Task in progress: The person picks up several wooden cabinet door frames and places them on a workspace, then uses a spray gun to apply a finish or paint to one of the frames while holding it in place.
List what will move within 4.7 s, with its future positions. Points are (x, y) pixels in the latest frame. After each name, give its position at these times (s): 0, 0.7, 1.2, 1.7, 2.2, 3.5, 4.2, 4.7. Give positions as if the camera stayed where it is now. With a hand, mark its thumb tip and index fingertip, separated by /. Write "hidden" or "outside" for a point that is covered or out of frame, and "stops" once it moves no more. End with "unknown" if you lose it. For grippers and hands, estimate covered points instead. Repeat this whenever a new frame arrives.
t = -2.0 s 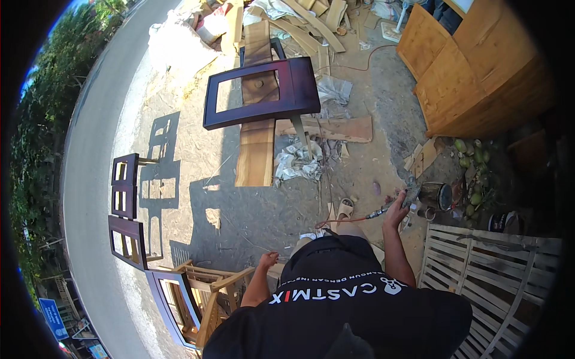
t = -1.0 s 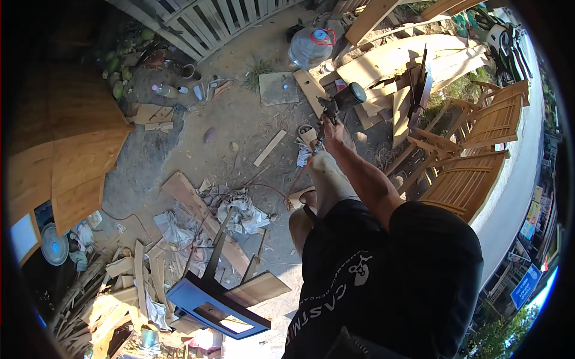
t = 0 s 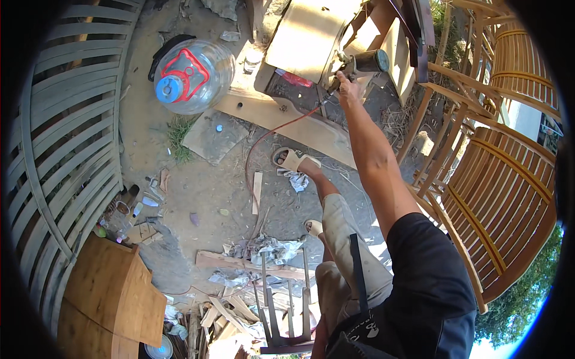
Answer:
spray gun with paint cup and red hose: (352, 65) (354, 69) (349, 69) (327, 70) (327, 70) hidden hidden hidden
dark maroon cabinet door frame: (287, 346) (287, 346) (287, 346) (287, 346) (287, 346) (293, 339) (295, 348) (329, 353)
left hand: (330, 305)/(328, 303) (317, 288)/(314, 287) (315, 289)/(312, 288) (330, 299)/(326, 297) (323, 335)/(330, 328) (330, 338)/(326, 325) (328, 346)/(323, 334) (359, 353)/(352, 341)
right hand: (337, 70)/(340, 73) (334, 75)/(337, 77) (327, 76)/(333, 80) (323, 170)/(329, 159) (273, 188)/(284, 188) (240, 343)/(249, 330) (246, 356)/(249, 342) outside

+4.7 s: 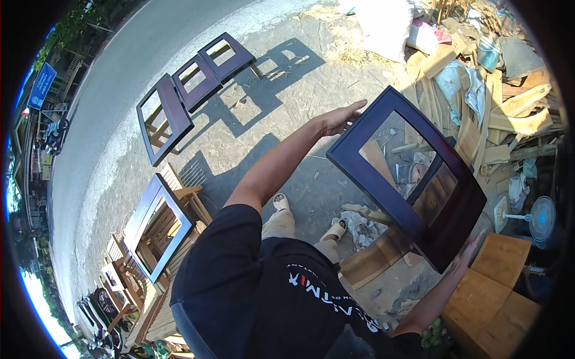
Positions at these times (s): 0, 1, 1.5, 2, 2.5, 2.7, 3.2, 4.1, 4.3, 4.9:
dark maroon cabinet door frame: (406, 175) (310, 1) outside outside outside (173, 1) (122, 39) (72, 138) (68, 160) (66, 219)
left hand: (367, 102)/(364, 120) (236, 12)/(256, 23) (217, 2)/(232, 6) outside/(219, 4) (174, 17)/(183, 18) (153, 25)/(162, 28) (111, 60)/(119, 58) (75, 158)/(81, 155) (73, 176)/(79, 172) (72, 236)/(76, 230)
right hand: (486, 233)/(465, 223) (394, 12)/(375, 22) outside outside outside outside (121, 27)/(126, 32) (67, 129)/(73, 132) (62, 156)/(70, 157) (60, 212)/(67, 213)

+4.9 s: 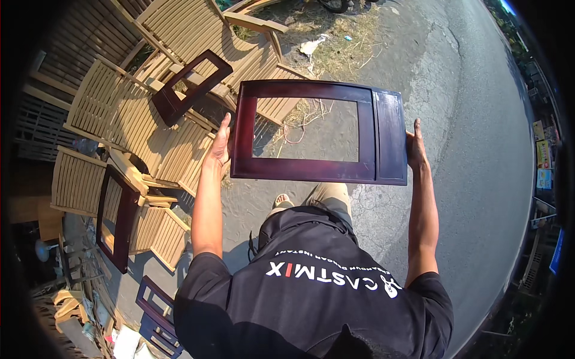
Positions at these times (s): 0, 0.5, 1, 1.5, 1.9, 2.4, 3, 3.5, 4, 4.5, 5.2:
dark maroon cabinet door frame: (319, 131) (314, 34) (285, 9) (259, 22) (255, 25) (256, 24) (250, 17) stops
left hand: (227, 112)/(251, 125) (238, 58)/(250, 65) (233, 27)/(231, 43) (222, 45)/(228, 54) (222, 45)/(225, 58) (221, 46)/(225, 59) outside outside (312, 176)/(308, 177) (369, 197)/(372, 193) (305, 339)/(306, 337)
right hand: (418, 120)/(391, 128) (369, 16)/(357, 31) outside/(316, 7) (281, 6)/(281, 16) (278, 8)/(279, 17) (276, 5)/(279, 16) (302, 10)/(310, 17) (299, 47)/(306, 49) (288, 90)/(288, 86) (233, 200)/(229, 193) (231, 270)/(231, 264)

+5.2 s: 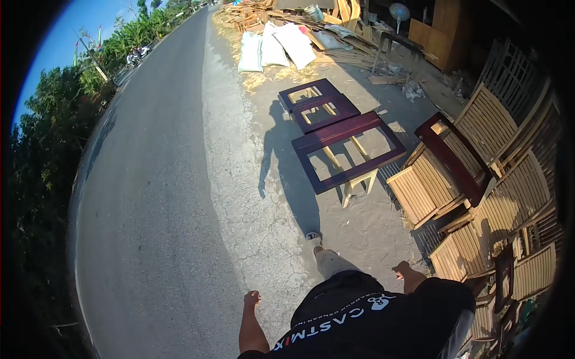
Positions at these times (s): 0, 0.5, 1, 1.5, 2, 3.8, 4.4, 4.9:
left hand: (259, 291)/(259, 290) (253, 243)/(252, 243) (212, 172)/(214, 174) (217, 115)/(219, 118) (245, 28)/(248, 30) outside (414, 15)/(414, 16) (449, 73)/(445, 74)
right hand: (389, 269)/(394, 272) (296, 175)/(301, 177) (277, 148)/(283, 151) (274, 132)/(278, 135) (283, 83)/(283, 87) (340, 82)/(336, 83) (423, 103)/(421, 105) (417, 106)/(413, 108)

